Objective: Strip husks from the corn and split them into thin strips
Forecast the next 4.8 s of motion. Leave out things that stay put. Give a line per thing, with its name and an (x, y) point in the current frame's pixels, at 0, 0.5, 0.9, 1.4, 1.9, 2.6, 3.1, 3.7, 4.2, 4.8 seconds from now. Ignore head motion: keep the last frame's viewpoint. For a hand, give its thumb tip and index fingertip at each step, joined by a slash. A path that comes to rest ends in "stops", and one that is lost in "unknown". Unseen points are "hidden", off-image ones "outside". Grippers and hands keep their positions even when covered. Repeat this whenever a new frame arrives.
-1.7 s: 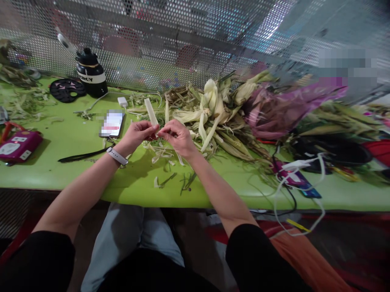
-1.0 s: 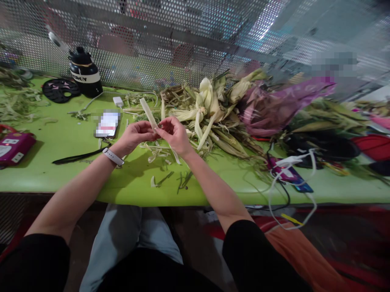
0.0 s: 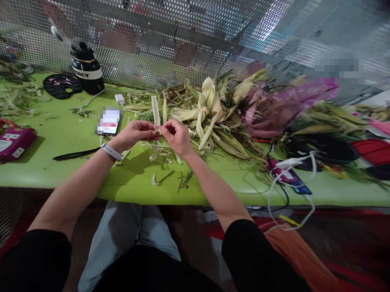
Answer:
pale corn husk strip: (156, 113) (155, 112) (154, 113) (151, 110) (149, 111) (146, 115) (151, 115) stops
right hand: (159, 126)/(164, 131) (159, 136)/(159, 134) (159, 135)/(159, 132) (159, 128)/(162, 129) (160, 125)/(163, 126) (159, 125)/(165, 130) (158, 131)/(166, 135) (158, 131)/(165, 135) (160, 127)/(164, 134) (162, 133)/(160, 133)

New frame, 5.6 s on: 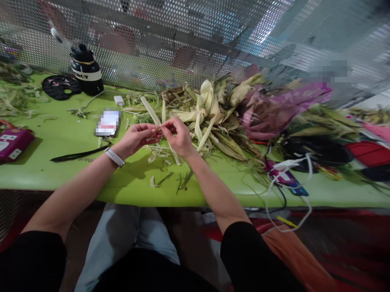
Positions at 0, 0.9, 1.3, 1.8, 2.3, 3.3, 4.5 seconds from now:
right hand: (161, 127)/(163, 128) (162, 133)/(166, 136) (162, 132)/(165, 136) (162, 134)/(165, 138) (163, 132)/(166, 129) (160, 128)/(163, 129) (160, 130)/(160, 130)

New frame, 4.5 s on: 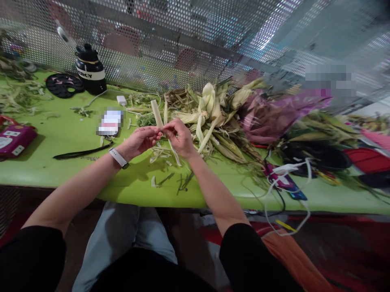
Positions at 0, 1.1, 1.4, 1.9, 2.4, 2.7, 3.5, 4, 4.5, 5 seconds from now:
pale corn husk strip: (157, 115) (158, 117) (159, 118) (160, 115) (159, 119) (156, 118) (160, 120) (159, 120) (161, 121) (164, 123)
right hand: (163, 130)/(163, 131) (163, 132)/(161, 131) (163, 129)/(163, 131) (162, 127)/(163, 128) (162, 128)/(165, 131) (162, 131)/(162, 130) (162, 128)/(166, 122) (163, 129)/(166, 136) stops

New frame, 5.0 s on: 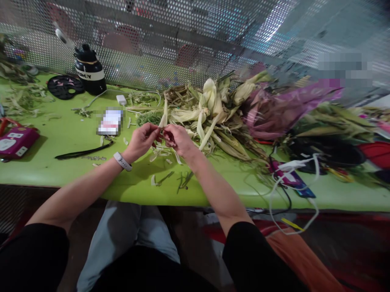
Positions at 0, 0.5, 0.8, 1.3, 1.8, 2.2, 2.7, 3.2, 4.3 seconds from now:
right hand: (162, 127)/(167, 134) (161, 128)/(164, 134) (162, 128)/(165, 132) (162, 128)/(163, 132) (162, 128)/(164, 133) (159, 126)/(161, 132) (161, 127)/(166, 133) (157, 129)/(159, 135) (159, 128)/(161, 132)

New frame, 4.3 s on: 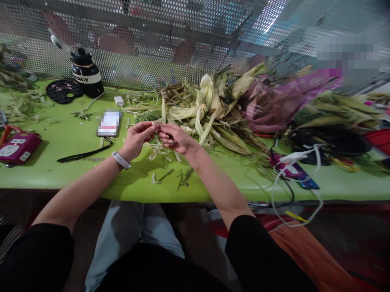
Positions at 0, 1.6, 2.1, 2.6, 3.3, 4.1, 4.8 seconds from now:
pale corn husk strip: (158, 122) (151, 123) (152, 122) (147, 120) (154, 121) (153, 120) (162, 127)
black-handled scissors: hidden (171, 139) (171, 139) (171, 139) (177, 135) (180, 135) hidden
left hand: (158, 128)/(155, 126) (153, 123)/(148, 126) (152, 123)/(148, 124) (150, 121)/(144, 124) (153, 125)/(151, 125) (154, 124)/(151, 125) (160, 131)/(160, 132)

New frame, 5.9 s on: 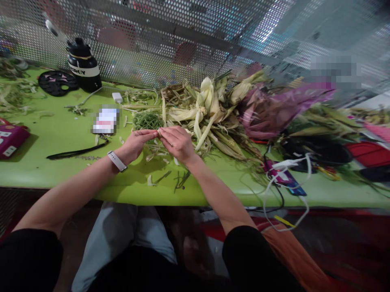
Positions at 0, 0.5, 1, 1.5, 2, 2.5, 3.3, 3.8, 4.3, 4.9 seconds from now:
pale corn husk strip: (158, 131) (162, 128) (162, 128) (162, 130) (161, 129) (156, 125) (155, 121) (158, 123) (154, 123) (161, 128)
black-handled scissors: hidden hidden hidden hidden (176, 142) (177, 141) (171, 136) (168, 136) (177, 136) hidden
left hand: (158, 135)/(159, 134) (162, 133)/(162, 133) (164, 132)/(163, 136) (163, 133)/(161, 137) (161, 131)/(159, 134) (157, 125)/(155, 130) (153, 123)/(153, 127) (155, 125)/(155, 129) (155, 123)/(153, 128) (161, 132)/(162, 133)
right hand: (160, 138)/(155, 132) (164, 132)/(158, 129) (166, 132)/(159, 132) (165, 132)/(162, 134) (176, 127)/(173, 128) (183, 149)/(185, 147) (168, 148)/(176, 139) (166, 145)/(173, 140) (178, 142)/(185, 141) (160, 139)/(159, 128)

